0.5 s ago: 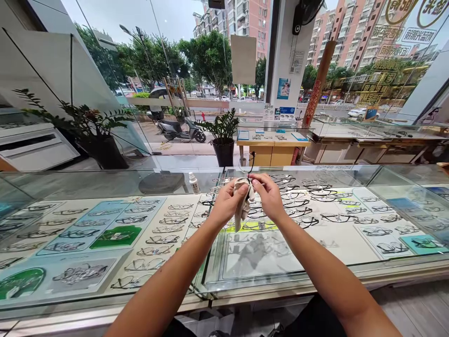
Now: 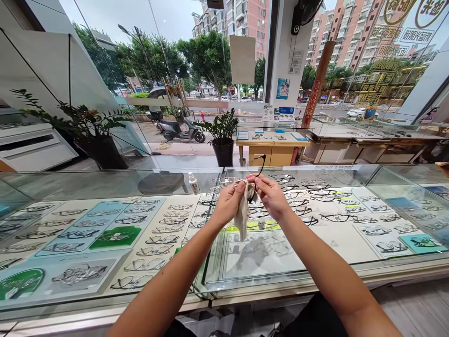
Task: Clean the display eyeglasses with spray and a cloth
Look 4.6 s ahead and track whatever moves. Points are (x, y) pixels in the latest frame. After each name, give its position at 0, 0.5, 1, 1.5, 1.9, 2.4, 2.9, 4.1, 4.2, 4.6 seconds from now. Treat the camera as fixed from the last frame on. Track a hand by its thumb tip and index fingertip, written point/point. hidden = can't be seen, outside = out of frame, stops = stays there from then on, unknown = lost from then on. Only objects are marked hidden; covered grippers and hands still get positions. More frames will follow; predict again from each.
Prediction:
black half-rim eyeglasses: (253, 183) (243, 188) (243, 190) (244, 192) (246, 190) (244, 194) (243, 194) (269, 151) stops
beige cleaning cloth: (242, 208) (231, 202) (232, 200) (236, 201) (238, 198) (235, 207) (233, 204) (223, 158) stops
left hand: (246, 183)/(249, 192) (228, 170)/(230, 178) (239, 177)/(234, 178) (245, 183)/(239, 190) (239, 180)/(242, 183) (242, 180)/(236, 190) (242, 181)/(237, 189) (258, 166)/(243, 122) (258, 163)/(247, 122) (256, 165)/(242, 123)
right hand: (254, 179)/(249, 183) (244, 192)/(242, 198) (242, 194)/(241, 202) (243, 194)/(243, 205) (247, 190)/(246, 200) (244, 196)/(243, 207) (244, 196)/(243, 207) (269, 149)/(273, 170) (268, 149)/(273, 171) (279, 138)/(269, 147)

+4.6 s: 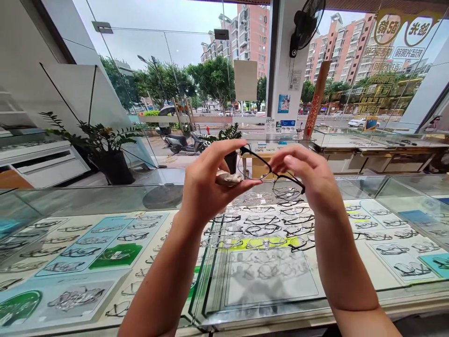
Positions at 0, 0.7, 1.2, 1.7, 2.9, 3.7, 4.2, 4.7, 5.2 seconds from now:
black half-rim eyeglasses: (272, 174) (250, 146) (242, 142) (243, 145) (251, 144) (253, 146) (251, 147) (244, 147) (252, 149)
beige cleaning cloth: (228, 180) (212, 176) (203, 173) (204, 171) (206, 172) (205, 171) (204, 170) (194, 169) (203, 171)
left hand: (261, 185)/(247, 145) (246, 162)/(217, 136) (237, 157)/(209, 134) (237, 156)/(210, 138) (238, 159)/(218, 138) (240, 160)/(220, 141) (237, 161)/(219, 142) (229, 161)/(212, 143) (239, 165)/(219, 151)
right hand: (283, 159)/(274, 168) (314, 138)/(310, 169) (316, 141)/(304, 153) (269, 164)/(281, 139) (277, 160)/(284, 141) (278, 162)/(283, 141) (275, 164)/(280, 148) (268, 164)/(274, 145) (275, 166)/(281, 148)

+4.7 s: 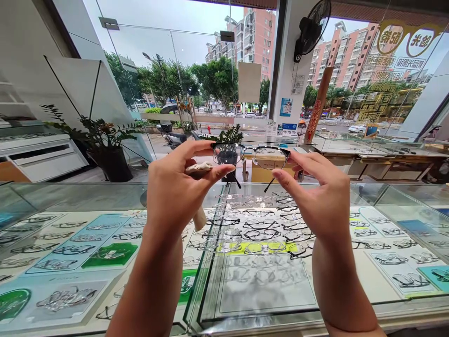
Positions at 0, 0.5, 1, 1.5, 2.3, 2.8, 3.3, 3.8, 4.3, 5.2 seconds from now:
black half-rim eyeglasses: (250, 153) (257, 155) (261, 155) (261, 155) (262, 154) (261, 153) (261, 152) stops
beige cleaning cloth: (199, 173) (207, 175) (212, 173) (213, 174) (216, 175) (215, 171) (216, 175) (217, 174) (219, 173) (221, 173)
left hand: (234, 166)/(217, 147) (244, 170)/(223, 155) (248, 172)/(223, 154) (249, 171)/(229, 153) (249, 168)/(230, 149) (246, 168)/(227, 146) (248, 167)/(227, 143) (250, 168)/(232, 144) (249, 163)/(227, 142) (250, 164)/(230, 142)
right hand: (274, 171)/(280, 152) (281, 174)/(287, 155) (284, 171)/(286, 152) (285, 171)/(290, 152) (284, 171)/(291, 152) (283, 170)/(286, 152) (284, 169)/(290, 150) (285, 169)/(295, 150) (285, 169)/(291, 147) (285, 168)/(294, 146)

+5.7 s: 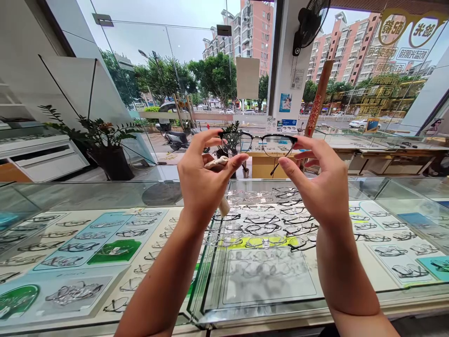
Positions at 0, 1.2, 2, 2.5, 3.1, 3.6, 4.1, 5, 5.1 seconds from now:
black half-rim eyeglasses: (257, 142) (261, 143) (262, 143) (262, 144) (260, 148) (255, 143) (263, 151) (325, 174) (332, 188)
beige cleaning cloth: (217, 167) (220, 167) (222, 169) (224, 173) (224, 175) (233, 192) (228, 214) (220, 216) (219, 221)
left hand: (248, 156)/(225, 132) (250, 159)/(219, 130) (253, 160)/(223, 132) (254, 157)/(228, 136) (258, 158)/(223, 135) (243, 150)/(222, 139) (250, 150)/(260, 164) (264, 175)/(255, 176) (265, 180)/(256, 178)
right hand: (281, 160)/(289, 138) (298, 146)/(291, 135) (304, 140)/(289, 138) (301, 140)/(288, 142) (289, 144)/(286, 144) (306, 145)/(300, 138) (266, 164)/(264, 162) (333, 185)/(333, 184) (337, 195)/(337, 196)

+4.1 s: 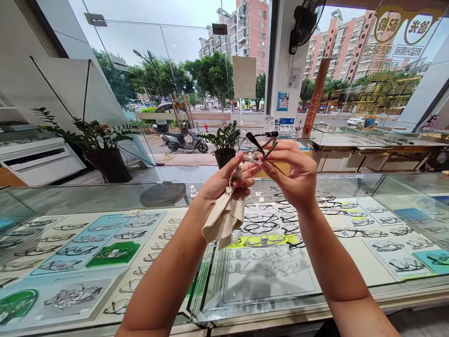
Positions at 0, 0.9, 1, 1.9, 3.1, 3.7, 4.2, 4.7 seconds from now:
black half-rim eyeglasses: (258, 150) (321, 172) (329, 185) (338, 220) hidden hidden hidden hidden
beige cleaning cloth: (225, 213) (216, 215) (216, 221) (216, 221) (204, 228) (204, 224) (212, 212) (217, 209)
thin round-rim eyeglasses: hidden hidden hidden hidden (337, 202) (259, 180) (251, 171) (253, 167)
left hand: (246, 149)/(256, 163) (260, 174)/(251, 175) (260, 179)/(252, 177) (258, 181)/(251, 181) (248, 187)/(241, 191) (238, 181)/(232, 179) (237, 173)/(238, 176) (243, 172)/(241, 174)
right hand: (261, 163)/(259, 161) (329, 182)/(329, 181) (334, 192)/(334, 193) (342, 220)/(338, 223) (336, 202)/(337, 203) (261, 174)/(256, 174) (259, 172)/(250, 172) (256, 171)/(251, 172)

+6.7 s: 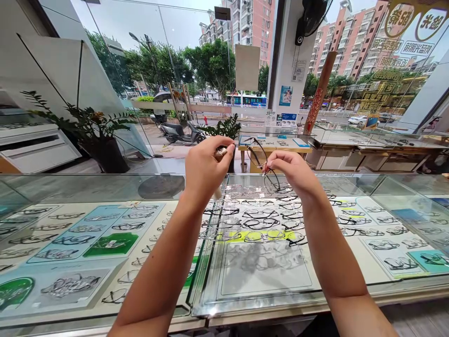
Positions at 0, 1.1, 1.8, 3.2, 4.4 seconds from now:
beige cleaning cloth: (220, 154) (247, 172) (222, 214) stops
thin round-rim eyeglasses: (264, 166) (281, 141) (286, 139) (282, 142) (275, 151)
small white spray bottle: hidden (195, 188) (195, 188) (196, 193) (233, 153)
left hand: (232, 147)/(234, 145) (259, 169)/(261, 162) (257, 182)/(248, 178) (210, 190)/(197, 189) (240, 144)/(238, 142)
right hand: (266, 164)/(269, 170) (286, 142)/(289, 145) (291, 139)/(290, 142) (288, 140)/(286, 143) (278, 144)/(273, 151)

